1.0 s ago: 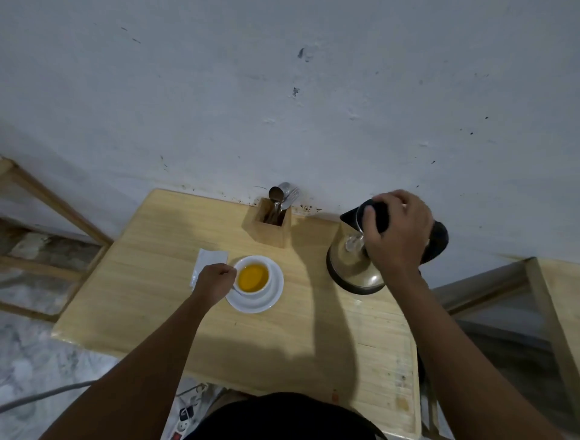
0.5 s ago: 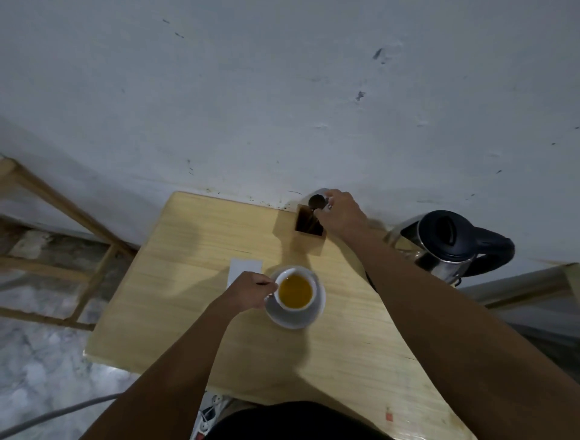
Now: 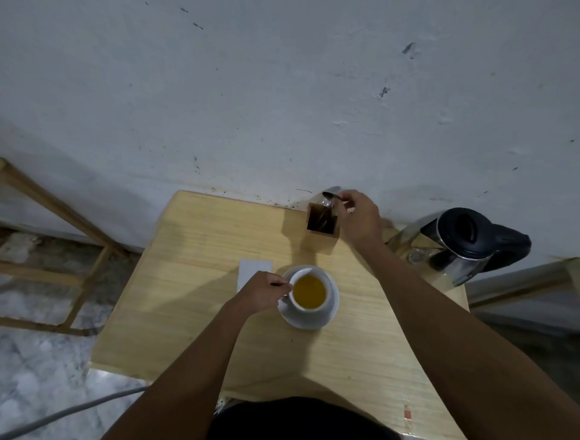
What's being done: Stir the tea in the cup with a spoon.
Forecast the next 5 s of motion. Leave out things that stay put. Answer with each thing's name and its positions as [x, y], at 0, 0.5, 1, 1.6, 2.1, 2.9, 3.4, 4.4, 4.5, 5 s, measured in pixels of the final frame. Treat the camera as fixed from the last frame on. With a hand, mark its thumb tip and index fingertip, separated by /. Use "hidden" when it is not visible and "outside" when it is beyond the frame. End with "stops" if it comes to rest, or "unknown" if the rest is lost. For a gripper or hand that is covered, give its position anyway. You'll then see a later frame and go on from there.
metal spoon: [330, 203] [357, 279] [338, 299] [334, 302] [319, 286] [322, 284] [322, 283] [330, 294] [337, 297] [346, 305]
right hand: [337, 198]/[336, 197] [348, 252]/[346, 245] [334, 297]/[328, 303] [343, 304]/[342, 296] [331, 280]/[328, 277] [332, 276]/[333, 276] [330, 276]/[331, 277] [336, 292]/[333, 291] [342, 297]/[339, 294] [355, 316]/[353, 307]

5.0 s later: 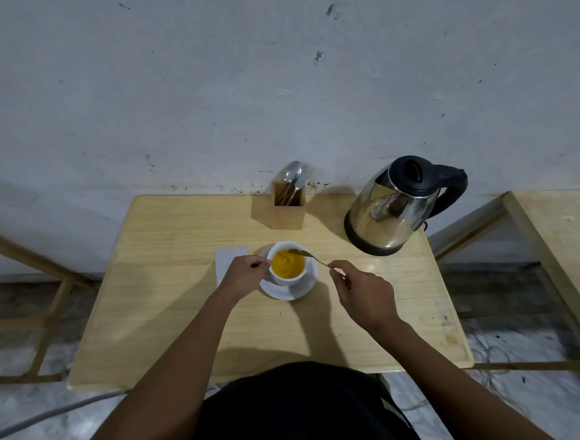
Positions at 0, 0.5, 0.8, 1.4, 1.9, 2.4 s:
metal spoon: [324, 264] [326, 269] [326, 275] [340, 282] stops
right hand: [333, 271]/[330, 265] [333, 277]/[331, 270] [337, 271]/[330, 283] [344, 290]/[338, 294] [345, 287]/[340, 299] [343, 289]/[339, 287]

